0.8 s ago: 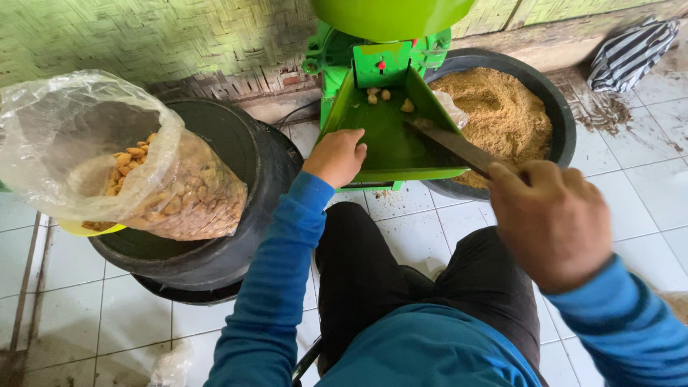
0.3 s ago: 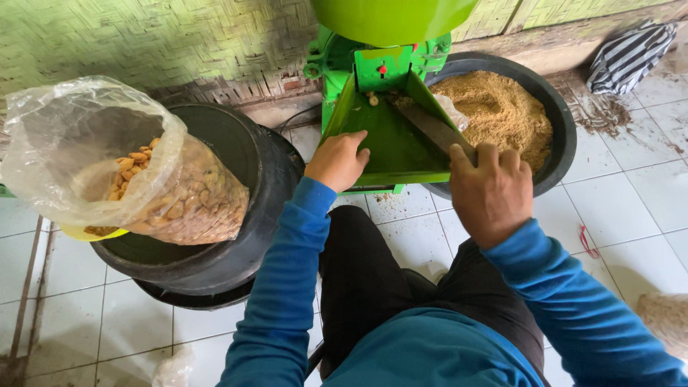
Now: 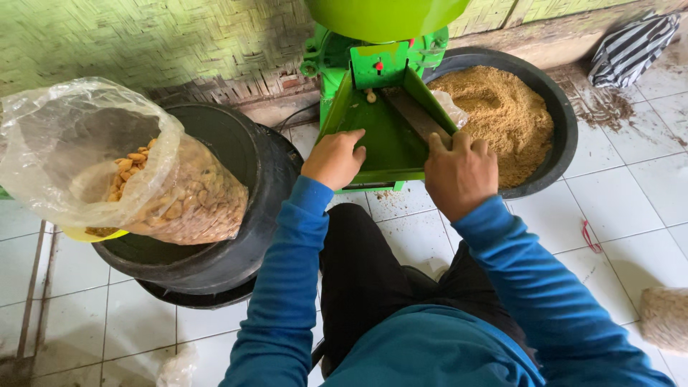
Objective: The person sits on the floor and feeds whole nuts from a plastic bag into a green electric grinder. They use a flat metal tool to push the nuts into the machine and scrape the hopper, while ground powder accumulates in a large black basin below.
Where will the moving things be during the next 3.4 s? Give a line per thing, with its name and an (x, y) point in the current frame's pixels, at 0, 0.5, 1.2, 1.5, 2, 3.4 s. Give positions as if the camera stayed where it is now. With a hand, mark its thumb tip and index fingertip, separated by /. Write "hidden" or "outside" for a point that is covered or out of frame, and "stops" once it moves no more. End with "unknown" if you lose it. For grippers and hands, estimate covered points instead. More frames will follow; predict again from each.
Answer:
small round pale nut: (371, 97) (371, 97) (380, 93) (397, 91) (392, 88) (392, 88)
left hand: (363, 149)/(362, 129) (362, 149)/(362, 131) (356, 137)/(355, 119) (356, 135)/(355, 118) (325, 91)/(319, 78) (252, 163)/(263, 136)
right hand: (434, 154)/(438, 137) (429, 144)/(430, 131) (438, 164)/(438, 146) (442, 159)/(442, 140) (483, 149)/(478, 141) (320, 214)/(305, 182)

